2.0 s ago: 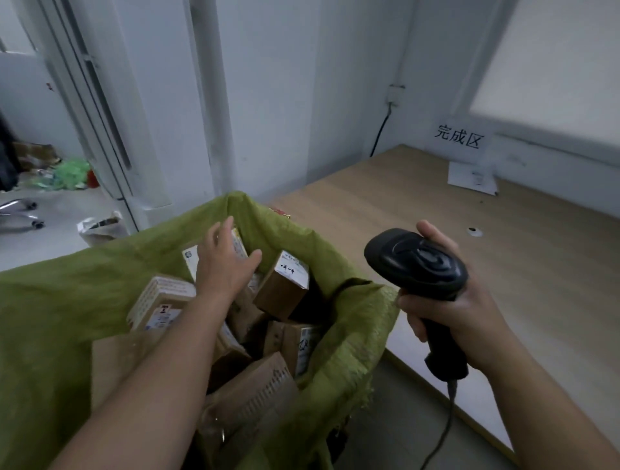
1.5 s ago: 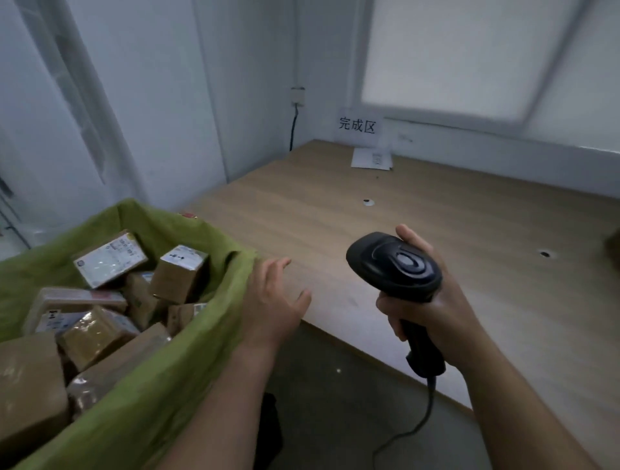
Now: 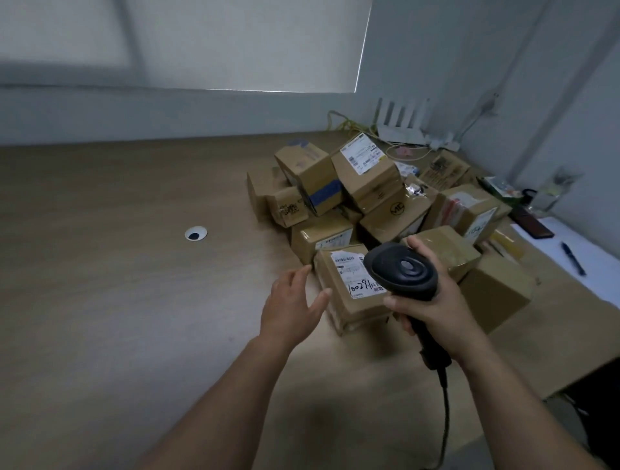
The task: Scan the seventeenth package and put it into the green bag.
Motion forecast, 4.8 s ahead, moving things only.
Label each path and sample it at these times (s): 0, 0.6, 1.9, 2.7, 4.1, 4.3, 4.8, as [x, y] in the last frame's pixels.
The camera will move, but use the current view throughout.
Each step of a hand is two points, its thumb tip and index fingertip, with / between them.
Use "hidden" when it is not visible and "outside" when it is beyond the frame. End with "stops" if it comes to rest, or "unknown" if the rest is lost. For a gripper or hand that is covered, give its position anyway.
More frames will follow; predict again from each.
black handheld barcode scanner: [407, 281] [395, 289] [434, 248] [455, 246] hidden hidden hidden
taped cardboard parcel marked 100291: [351, 283] [366, 266] [290, 232] [295, 221] hidden hidden hidden
left hand: [326, 285]/[308, 260] [351, 269]/[330, 266] [280, 271]/[213, 220] [282, 259]/[218, 207] unknown
right hand: [378, 311]/[405, 239] [380, 310]/[390, 256] [426, 286]/[414, 186] [466, 298]/[425, 191] unknown

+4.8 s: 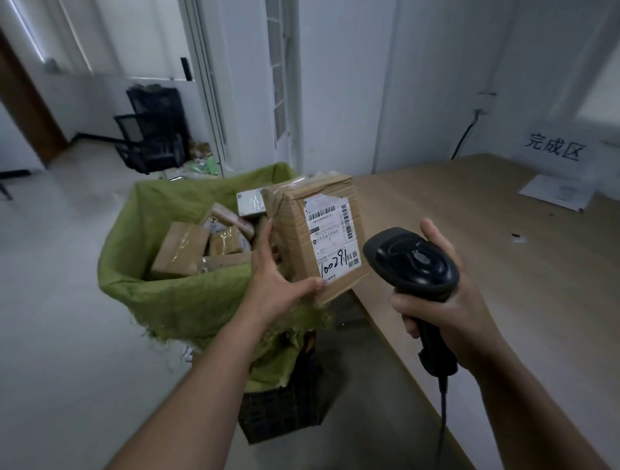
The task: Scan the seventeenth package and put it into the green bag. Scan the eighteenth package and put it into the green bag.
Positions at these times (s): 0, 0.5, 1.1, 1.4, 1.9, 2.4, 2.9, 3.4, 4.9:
black handheld barcode scanner: [416, 274] [315, 198] [328, 209] [351, 220] [515, 321] hidden hidden hidden hidden
taped cardboard parcel marked 100291: [318, 238] [250, 185] [297, 221] [300, 238] [291, 247] stops
left hand: [325, 282]/[273, 215] [253, 209]/[209, 163] [289, 239]/[284, 196] [294, 249]/[286, 234] [394, 275]/[378, 226] outside outside unknown
right hand: [388, 311]/[426, 220] [293, 222]/[329, 161] [304, 230]/[342, 180] [324, 243]/[371, 185] [463, 345]/[559, 261] unknown

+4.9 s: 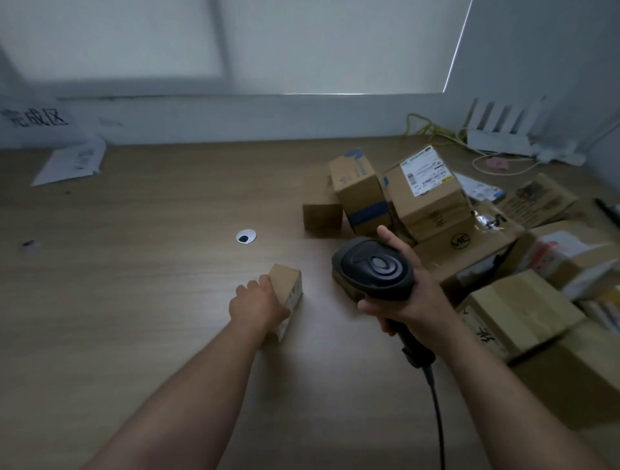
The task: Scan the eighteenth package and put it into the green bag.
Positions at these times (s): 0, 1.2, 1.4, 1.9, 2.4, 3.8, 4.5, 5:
black handheld barcode scanner: [379, 277] [417, 319] [437, 338] [436, 393] outside hidden hidden hidden
small cardboard box marked 3753: [283, 298] [271, 257] [275, 268] [249, 326] outside hidden hidden hidden
left hand: [288, 307]/[266, 282] [272, 287]/[223, 229] [275, 297]/[224, 240] [250, 349]/[184, 294] [75, 462]/outside unknown
right hand: [362, 315]/[375, 229] [407, 393]/[393, 245] [424, 424]/[407, 256] outside/[400, 306] outside/[124, 432] unknown

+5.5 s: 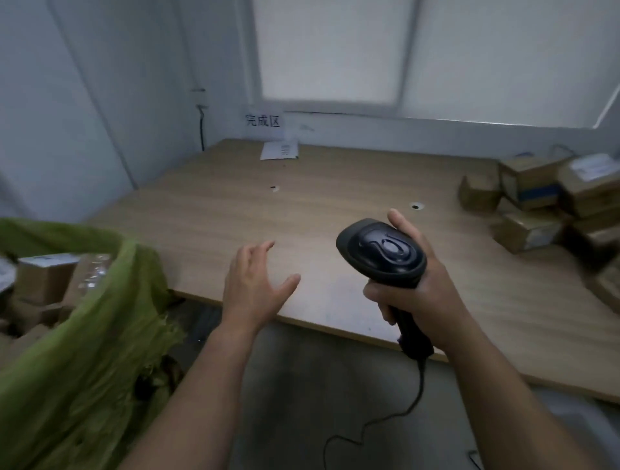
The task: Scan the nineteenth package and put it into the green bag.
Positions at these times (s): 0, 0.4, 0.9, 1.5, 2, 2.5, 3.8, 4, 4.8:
black handheld barcode scanner: [386, 263] [550, 284] outside outside outside outside outside outside outside
cardboard box with cream label marked 张: [607, 283] [607, 283] [607, 283] [607, 283] [610, 260] [472, 282] [454, 232] [455, 221] [440, 223]
left hand: [296, 273]/[270, 240] [425, 280]/[400, 240] [576, 254]/[559, 212] outside outside [533, 289]/[483, 286] [511, 243]/[457, 226] [522, 235]/[456, 213] [493, 242]/[439, 210]
right hand: [363, 300]/[388, 213] [512, 308]/[566, 237] outside outside outside outside outside outside outside

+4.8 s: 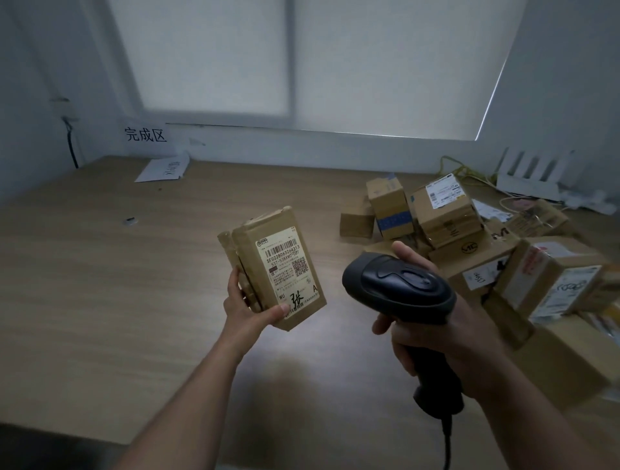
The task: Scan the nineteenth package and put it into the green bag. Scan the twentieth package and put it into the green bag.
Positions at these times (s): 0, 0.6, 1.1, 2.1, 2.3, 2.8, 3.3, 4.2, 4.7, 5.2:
black handheld barcode scanner: [404, 299] [392, 346] [300, 417] outside outside outside outside outside outside outside
cardboard box with cream label marked 张: [274, 268] [252, 298] [154, 404] outside outside outside outside outside hidden hidden
left hand: [291, 308]/[242, 264] [268, 338]/[219, 290] [179, 458]/[102, 400] outside outside outside outside outside [25, 412]/[13, 352] [252, 388]/[241, 326]
right hand: [394, 352]/[391, 243] [389, 413]/[376, 280] outside/[281, 351] outside outside outside outside outside outside/[24, 419] outside/[345, 420]

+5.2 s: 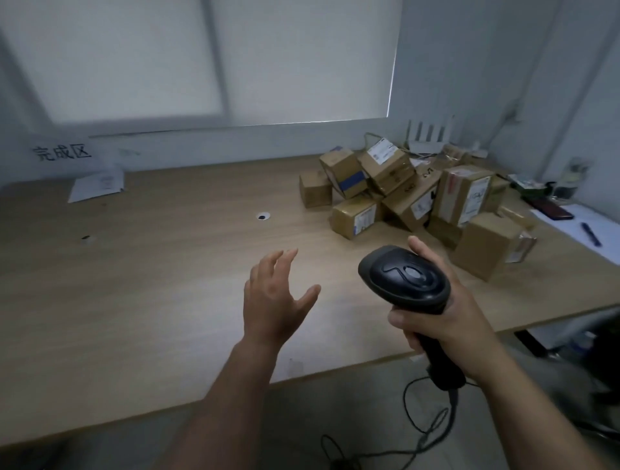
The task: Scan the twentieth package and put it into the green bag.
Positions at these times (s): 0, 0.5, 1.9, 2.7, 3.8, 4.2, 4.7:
black handheld barcode scanner: [410, 289] [501, 213] [557, 194] [516, 198] [557, 167] stops
cardboard box marked 5082: [487, 245] hidden [520, 207] [477, 236] [501, 164] [490, 162] [502, 159]
left hand: [316, 284]/[292, 249] [415, 228]/[398, 199] [458, 267]/[413, 225] [434, 272]/[401, 260] [413, 212]/[367, 192] [403, 213]/[360, 195] [412, 211]/[369, 190]
right hand: [389, 328]/[403, 238] [482, 238]/[499, 181] [558, 214]/[542, 172] [521, 217]/[500, 175] [590, 175]/[519, 146] [591, 176]/[518, 146] [589, 181]/[521, 151]

